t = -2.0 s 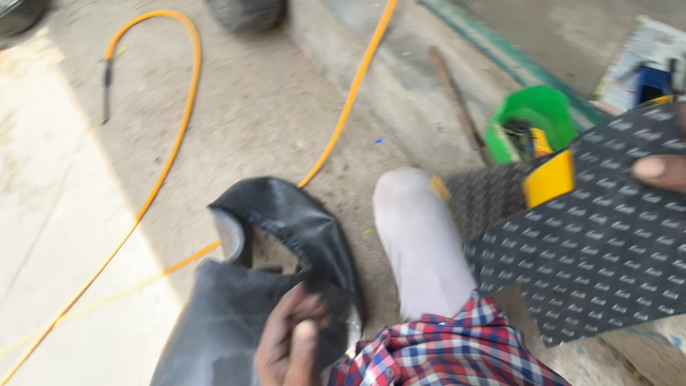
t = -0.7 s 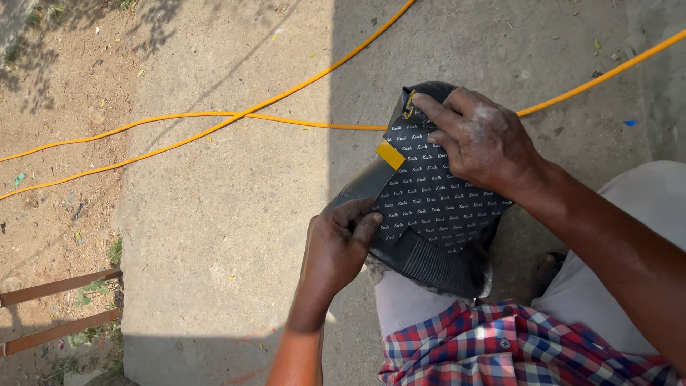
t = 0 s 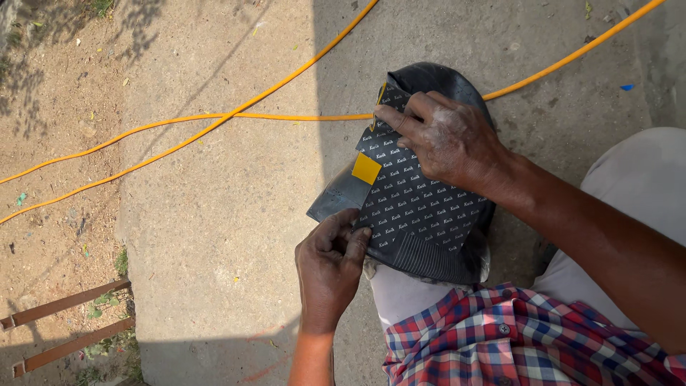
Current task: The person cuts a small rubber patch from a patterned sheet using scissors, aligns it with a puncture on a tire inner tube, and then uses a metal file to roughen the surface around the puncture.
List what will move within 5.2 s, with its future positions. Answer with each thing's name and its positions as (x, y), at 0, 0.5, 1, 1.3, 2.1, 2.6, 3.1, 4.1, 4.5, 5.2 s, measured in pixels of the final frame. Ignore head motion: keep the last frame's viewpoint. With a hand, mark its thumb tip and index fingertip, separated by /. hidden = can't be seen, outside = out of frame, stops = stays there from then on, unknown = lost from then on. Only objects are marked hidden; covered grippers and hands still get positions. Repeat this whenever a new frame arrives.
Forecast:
black patterned rubber patch sheet: (418, 182) (415, 182) (412, 185) (412, 184) (397, 156) (401, 156) (400, 161) (387, 81) (433, 145) (538, 170)
left hand: (365, 231)/(360, 217) (361, 229)/(359, 219) (353, 230)/(351, 213) (356, 231)/(353, 214) (371, 203)/(366, 184) (371, 199)/(373, 178) (373, 220)/(367, 194) (320, 78)/(354, 82) (364, 131)/(387, 138) (463, 145)/(437, 156)
right hand: (402, 142)/(383, 110) (401, 141)/(383, 108) (406, 144)/(384, 110) (407, 144)/(386, 112) (378, 116)/(352, 81) (342, 108)/(308, 72) (355, 106)/(334, 61) (450, 96)/(495, 20) (482, 125)/(466, 107) (590, 203)/(583, 168)

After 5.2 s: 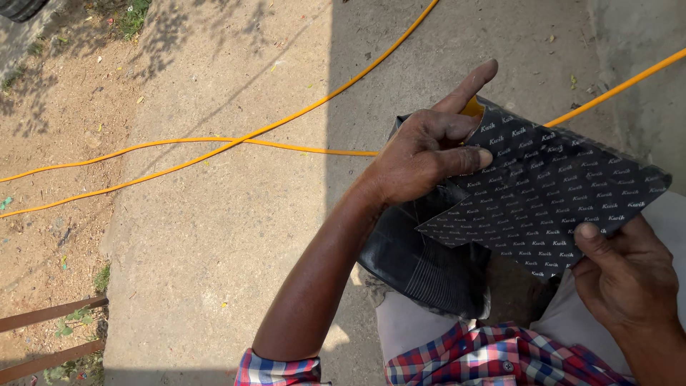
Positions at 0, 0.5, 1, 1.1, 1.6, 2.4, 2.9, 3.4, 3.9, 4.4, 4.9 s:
black patterned rubber patch sheet: (541, 191) (481, 228) (471, 226) (472, 228) (472, 228) (471, 231) (477, 220) (676, 109) (648, 202) (650, 206) (647, 210)
left hand: (479, 161)/(456, 168) (431, 191)/(416, 191) (427, 201)/(419, 191) (427, 199)/(420, 191) (430, 202)/(422, 192) (429, 207)/(420, 195) (429, 185)/(411, 181) (554, 176)/(537, 180) (575, 228)/(562, 224) (568, 236)/(573, 226) (575, 259)/(580, 229)
right hand: (584, 227)/(578, 197) (527, 263)/(547, 208) (500, 299)/(504, 264) (502, 300)/(507, 266) (504, 305)/(509, 271) (499, 306)/(505, 269) (523, 277)/(523, 238) outside outside outside outside

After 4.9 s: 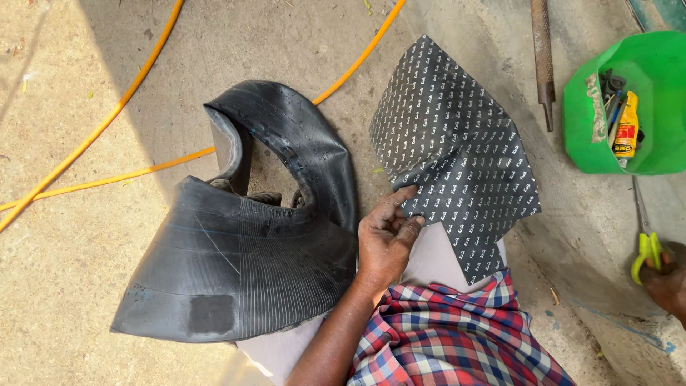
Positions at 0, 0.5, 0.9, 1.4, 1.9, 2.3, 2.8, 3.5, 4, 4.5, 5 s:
yellow-green handled scissors: (646, 238) (530, 255) (494, 303) (470, 273) (469, 263) (469, 262) (470, 261) (474, 257) (470, 251) (474, 247) (471, 240)
left hand: (421, 219)/(414, 189) (427, 222)/(417, 194) (427, 221)/(415, 194) (430, 224)/(417, 196) (434, 222)/(420, 194) (435, 222)/(420, 194) (434, 221)/(421, 194) (433, 210)/(411, 174) (435, 210)/(411, 175) stops
right hand: (639, 255)/(650, 246) (535, 298)/(523, 266) (524, 347)/(506, 327) (492, 315)/(474, 294) (493, 303)/(471, 290) (488, 304)/(471, 285) (487, 299)/(476, 283) (493, 295)/(484, 282) (494, 292)/(475, 271) (492, 283)/(484, 267) (492, 279)/(481, 263)

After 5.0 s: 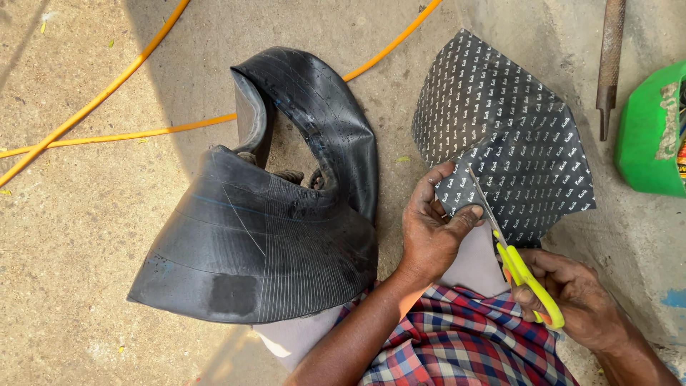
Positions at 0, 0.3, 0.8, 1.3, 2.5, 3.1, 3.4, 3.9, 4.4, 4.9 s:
black patterned rubber patch sheet: (502, 139) (501, 144) (502, 147) (494, 143) (497, 152) (487, 157) (489, 159) (484, 150) stops
yellow-green handled scissors: (504, 247) (502, 244) (501, 244) (502, 240) (531, 289) (519, 273) (512, 284) (481, 242) (480, 239) (481, 237)
left hand: (477, 208)/(454, 168) (476, 209)/(452, 168) (457, 203)/(444, 165) (466, 213)/(448, 168) (452, 200)/(448, 169) (441, 209)/(443, 176) (437, 208)/(438, 172) (443, 213)/(431, 168) stops
right hand: (519, 288)/(505, 270) (515, 287)/(504, 271) (515, 284)/(504, 266) (519, 280)/(508, 270) (552, 329)/(540, 310) (542, 311)/(520, 290) (531, 317)/(512, 305) (501, 276)/(485, 270) (498, 274)/(483, 265) (496, 273)/(484, 265)

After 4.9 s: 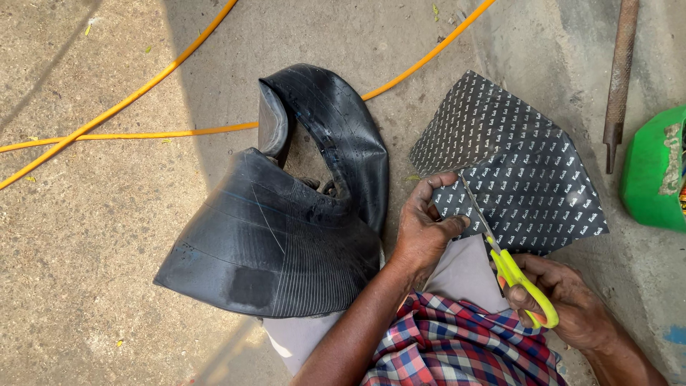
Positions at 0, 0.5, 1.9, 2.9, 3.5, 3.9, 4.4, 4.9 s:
black patterned rubber patch sheet: (508, 163) (509, 179) (302, 99) (272, 181) (285, 174) (307, 194) (292, 171) (335, 194)
yellow-green handled scissors: (497, 251) (528, 285) (377, 181) (333, 175) (342, 176) (455, 197) (369, 205) (378, 197)
left hand: (467, 221)/(455, 179) (471, 223)/(466, 181) (242, 186)/(234, 142) (266, 278)/(257, 210) (250, 236)/(250, 205) (265, 224)/(291, 202) (281, 220)/(322, 215) (314, 238)/(350, 238)
right hand: (512, 287)/(499, 280) (551, 324)/(534, 308) (374, 236)/(364, 195) (310, 231)/(331, 163) (321, 233)/(334, 175) (414, 233)/(439, 193) (356, 248)/(367, 196) (363, 241)/(373, 189)

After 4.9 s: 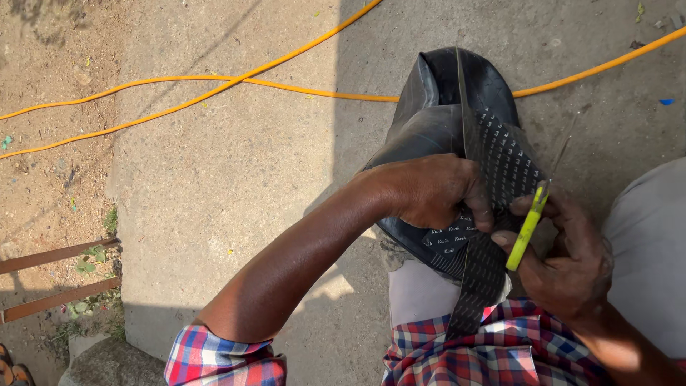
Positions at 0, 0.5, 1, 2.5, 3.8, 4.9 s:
black patterned rubber patch sheet: (491, 177) (496, 170) (520, 166) (466, 98) (354, 175) (348, 175)
yellow-green handled scissors: (541, 195) (526, 208) (516, 210) (611, 184) (388, 152) (378, 157)
left hand: (449, 214)/(489, 228) (457, 224)/(489, 235) (450, 214)/(488, 232) (405, 108)/(410, 73) (381, 253)/(351, 219) (371, 243)/(353, 221)
right hand: (501, 237)/(541, 185) (495, 242)/(538, 193) (495, 240)/(535, 193) (559, 234)/(598, 184) (393, 194)/(402, 138) (391, 187)/(393, 139)

